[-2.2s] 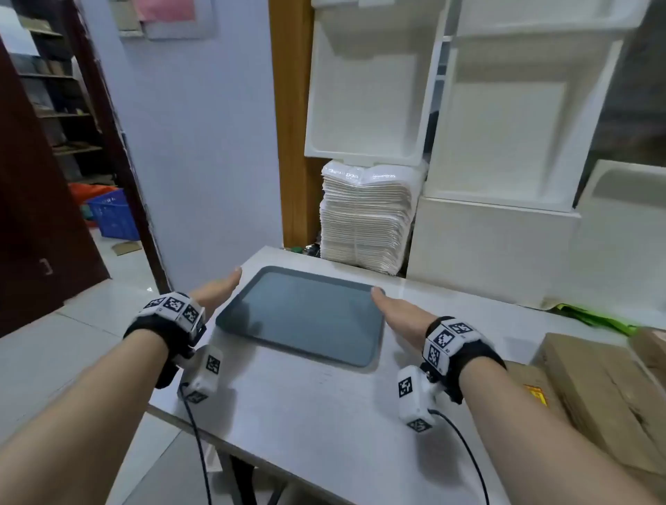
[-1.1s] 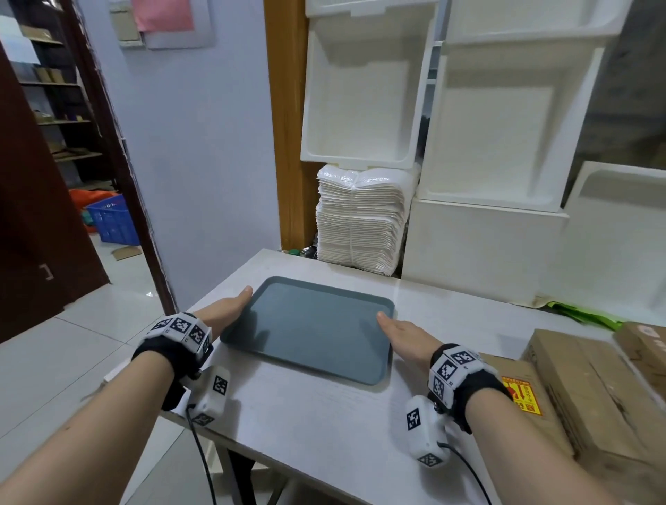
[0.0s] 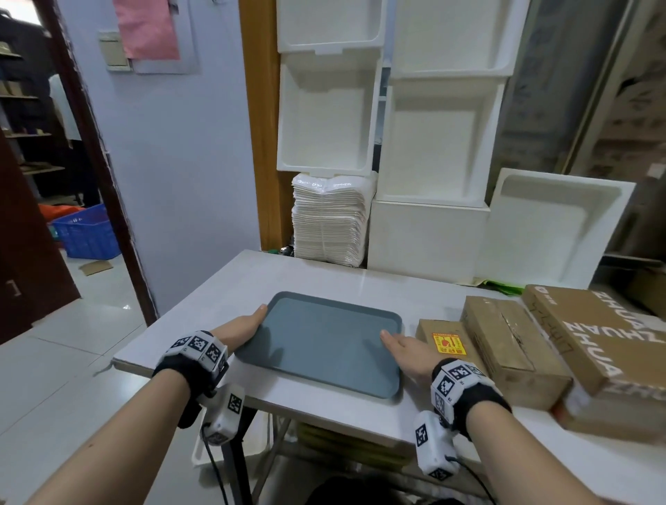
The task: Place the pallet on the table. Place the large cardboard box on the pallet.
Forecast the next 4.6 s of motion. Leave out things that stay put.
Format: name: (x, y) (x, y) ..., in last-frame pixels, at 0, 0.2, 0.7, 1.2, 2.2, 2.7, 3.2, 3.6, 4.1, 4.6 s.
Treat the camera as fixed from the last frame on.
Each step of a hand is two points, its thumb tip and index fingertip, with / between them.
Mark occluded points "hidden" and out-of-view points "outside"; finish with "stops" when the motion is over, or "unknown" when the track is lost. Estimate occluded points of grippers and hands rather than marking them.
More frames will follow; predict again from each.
gray-blue plastic tray: (324, 343) (328, 347) (336, 353) (346, 362) stops
large ZHUAN cardboard box: (609, 354) (609, 354) (609, 354) (609, 354) (589, 358) (602, 326) (520, 269) (387, 271) (349, 301) (348, 307)
left hand: (264, 305)/(268, 322) (269, 308)/(272, 331) (271, 313)/(274, 334) (363, 258)/(356, 274) (593, 305)/(588, 322) (599, 266)/(608, 282) (506, 209)/(519, 225) (352, 215)/(376, 230) (317, 246)/(345, 272) (303, 265)/(320, 284)
right hand: (382, 330)/(388, 342) (386, 335)/(391, 350) (397, 337)/(405, 352) (472, 284)/(469, 297) outside outside (627, 220)/(601, 259) (433, 229)/(424, 266) (395, 274)/(393, 298) (388, 285)/(385, 295)

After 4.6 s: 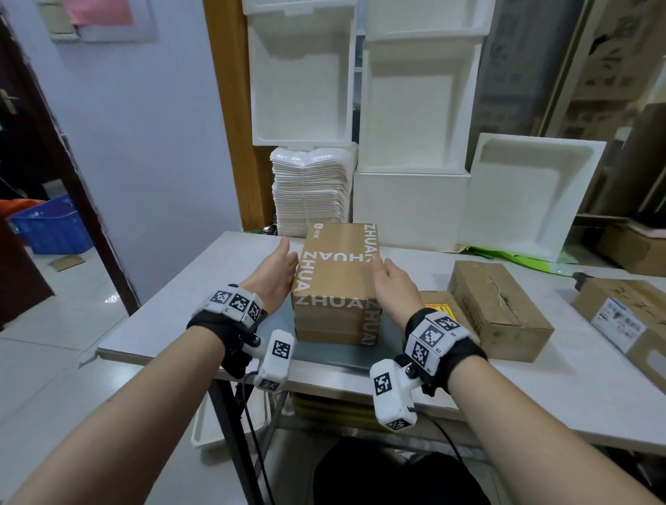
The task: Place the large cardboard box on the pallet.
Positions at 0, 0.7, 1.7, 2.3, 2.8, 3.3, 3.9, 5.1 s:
left hand: (290, 239)/(308, 259) (293, 257)/(327, 266) (254, 214)/(261, 230) (258, 225)/(294, 240) (253, 231)/(282, 250) (260, 232)/(295, 251) (259, 255)/(295, 267) (265, 257)/(298, 271)
right hand: (377, 254)/(374, 265) (382, 241)/(362, 264) (388, 244)/(373, 254) (413, 223)/(379, 238) (416, 232)/(406, 248) (402, 240)/(406, 254) (409, 236)/(378, 262) (412, 275)/(379, 281)

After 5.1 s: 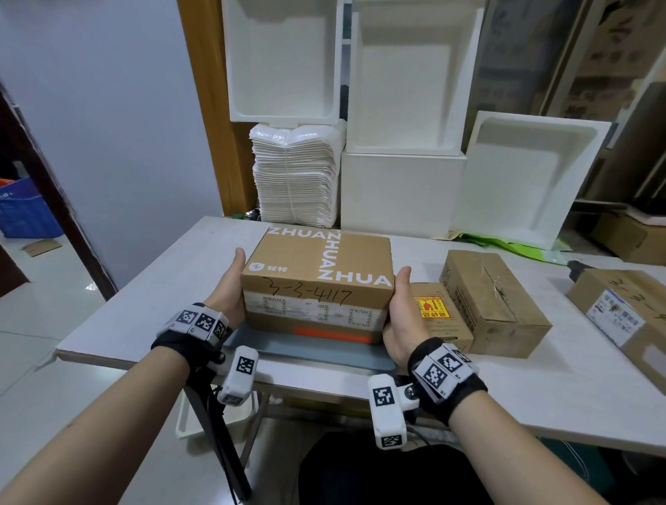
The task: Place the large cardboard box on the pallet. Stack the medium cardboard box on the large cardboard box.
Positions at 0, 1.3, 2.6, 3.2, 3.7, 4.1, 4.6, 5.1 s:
large ZHUAN cardboard box: (319, 285) (371, 286) (369, 293) stops
medium cardboard box marked 3-3-4122: (624, 318) (624, 318) (624, 318) (624, 318) (624, 318) (635, 327) (648, 269) (449, 201)
left hand: (243, 247)/(279, 263) (292, 261)/(327, 269) (270, 181)/(291, 200) (546, 174)/(538, 201) outside/(663, 288) (660, 302)/outside outside (431, 172)/(471, 192)
right hand: (403, 267)/(367, 273) (454, 275)/(421, 278) (508, 246)/(474, 255) outside outside outside outside (556, 181)/(480, 206)

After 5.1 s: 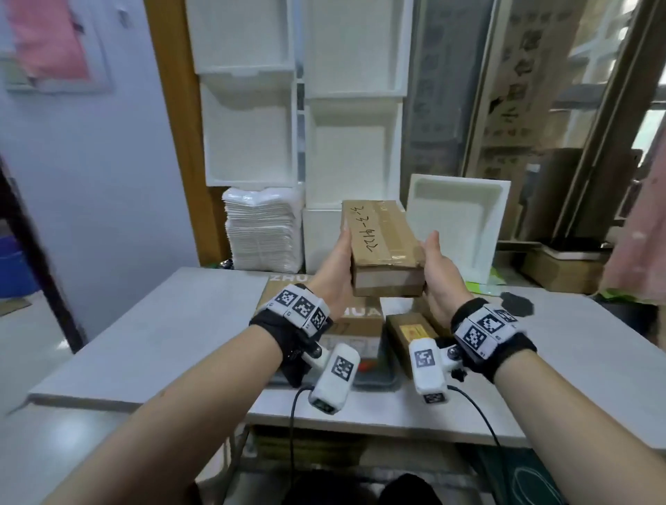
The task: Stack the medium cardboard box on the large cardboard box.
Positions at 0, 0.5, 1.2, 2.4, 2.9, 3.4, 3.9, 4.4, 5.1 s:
medium cardboard box marked 3-3-4122: (382, 246) (314, 269) stops
left hand: (347, 225)/(380, 238) (281, 243)/(312, 256) (259, 202)/(271, 228) (247, 222)/(264, 242) (243, 233)/(265, 251) (250, 230)/(283, 249) (245, 239)/(279, 253) (254, 247)/(287, 263) (245, 241)/(269, 254)
right hand: (435, 229)/(401, 249) (350, 246)/(339, 271) (348, 239)/(338, 244) (377, 238)/(389, 240) (368, 234)/(374, 236) (372, 248)/(379, 251) (369, 243)/(367, 250) (368, 252)/(364, 259) (373, 244)/(362, 262)

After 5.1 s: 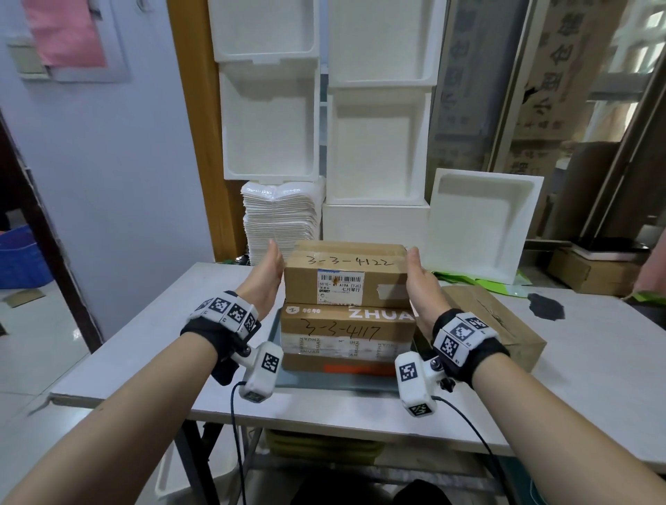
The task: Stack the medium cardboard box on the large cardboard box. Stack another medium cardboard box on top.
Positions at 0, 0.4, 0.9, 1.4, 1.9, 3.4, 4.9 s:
medium taped cardboard box with black print: (497, 325) (497, 325) (497, 325) (497, 325) (505, 322) (349, 240) (348, 235)
left hand: (274, 239)/(296, 252) (289, 178)/(298, 197) (460, 210)/(453, 226) (484, 284)/(481, 303) (491, 294)/(512, 313) (318, 181)/(318, 205) (284, 193)/(296, 211)
right hand: (411, 243)/(394, 262) (450, 227)/(436, 245) (561, 269)/(544, 283) (556, 309)/(539, 324) (552, 307)/(521, 328) (395, 209)/(378, 237) (417, 183)/(390, 209)

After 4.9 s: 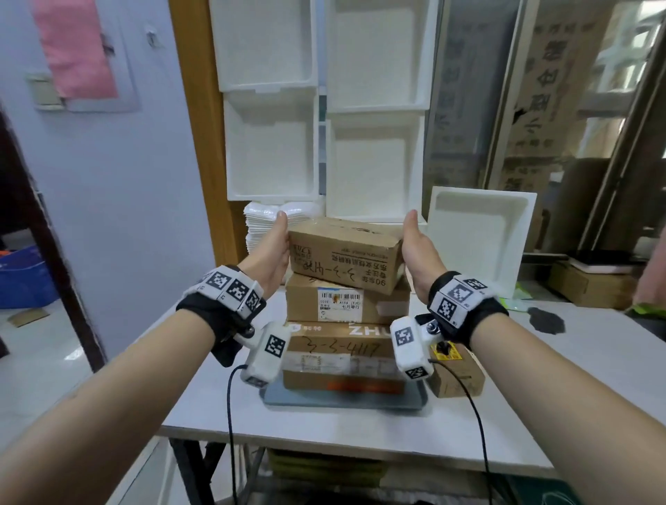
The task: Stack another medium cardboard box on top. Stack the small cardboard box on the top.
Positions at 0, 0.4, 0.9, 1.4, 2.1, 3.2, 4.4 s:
left hand: (284, 216)/(296, 231) (274, 205)/(286, 229) (276, 208)/(310, 233) (281, 213)/(314, 230) (270, 210)/(286, 233) (341, 271)/(343, 284) (444, 323)/(472, 349)
right hand: (410, 204)/(385, 228) (413, 207)/(386, 229) (407, 213)/(390, 227) (402, 220)/(390, 235) (409, 214)/(396, 240) (468, 289)/(455, 302) (498, 339)/(482, 352)

